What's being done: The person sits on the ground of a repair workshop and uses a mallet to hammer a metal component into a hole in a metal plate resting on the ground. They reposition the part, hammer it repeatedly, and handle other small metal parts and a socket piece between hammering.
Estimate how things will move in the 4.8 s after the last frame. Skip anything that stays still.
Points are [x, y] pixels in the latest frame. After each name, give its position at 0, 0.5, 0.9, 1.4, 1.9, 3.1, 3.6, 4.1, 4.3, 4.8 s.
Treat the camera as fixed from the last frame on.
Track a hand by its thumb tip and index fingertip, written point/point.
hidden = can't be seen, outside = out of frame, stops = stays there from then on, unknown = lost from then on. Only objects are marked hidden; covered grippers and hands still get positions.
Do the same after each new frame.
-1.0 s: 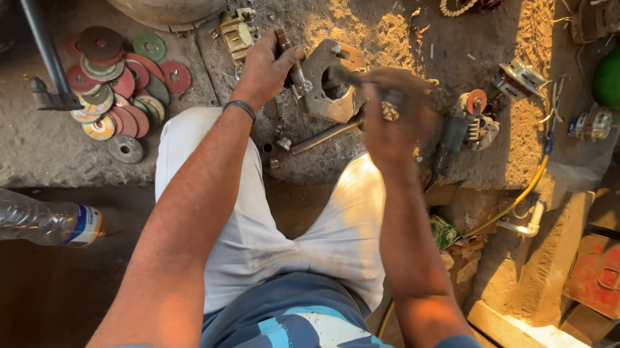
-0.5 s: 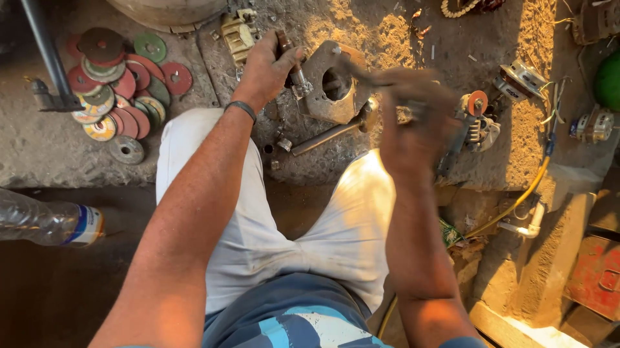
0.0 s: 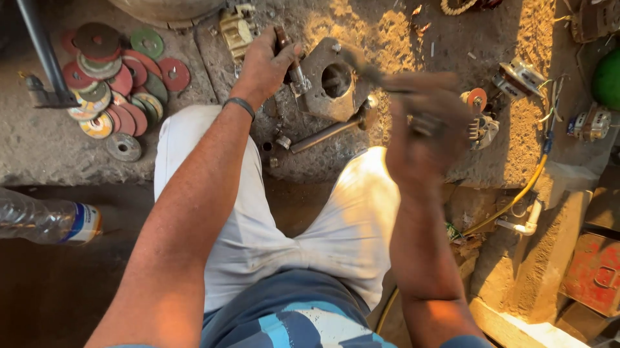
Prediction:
metal shaft with silver fitting: [292, 64] [290, 67] [266, 64] [269, 66] [267, 63] [297, 71] [299, 70] [304, 70] [304, 64] [313, 62]
metal-handled mallet: [332, 131] [332, 131] [332, 131] [332, 131] [332, 131] [340, 132] [386, 155] [353, 98] [405, 129] [337, 114]
teal metal chisel: [387, 87] [365, 86] [338, 114] [354, 118] [331, 125] [412, 94] stops
left hand: [298, 47]/[288, 50] [295, 44]/[283, 48] [261, 22]/[265, 30] [260, 23]/[271, 34] [260, 22]/[259, 32] [288, 88]/[283, 85] [276, 81]/[277, 81] [282, 73]/[282, 77] [284, 64]/[285, 68] [287, 72]/[289, 74]
right hand: [387, 97]/[402, 102] [372, 99]/[379, 94] [345, 67]/[358, 40] [373, 87]/[384, 69] [340, 117]/[348, 111] [345, 126]/[340, 133] [407, 121]/[397, 120] [376, 118]/[377, 121] [394, 130]/[392, 140] [345, 123]/[341, 132]

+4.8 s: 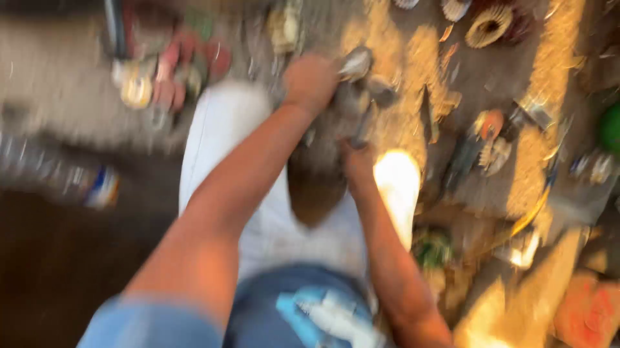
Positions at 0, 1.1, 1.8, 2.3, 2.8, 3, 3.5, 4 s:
metal shaft with silver fitting: [344, 70] [328, 80] [338, 71] [336, 67] [336, 65] [335, 65] [318, 61] [307, 61]
metal-handled mallet: [368, 116] [473, 182] [369, 119] [414, 91] [501, 120] [588, 134] [393, 99] [351, 123]
left hand: [319, 75]/[320, 78] [324, 100]/[316, 92] [336, 81]/[328, 70] [336, 74]/[336, 61] [338, 74]/[334, 58] [338, 76]/[332, 62] [317, 63]/[310, 58] [297, 69]/[299, 55]
right hand: [366, 131]/[360, 139] [405, 174]/[407, 181] [341, 141]/[344, 153] [377, 121]/[373, 128] [471, 125]/[466, 123] [543, 110]/[523, 107] [364, 136]/[363, 143] [331, 150]/[335, 159]

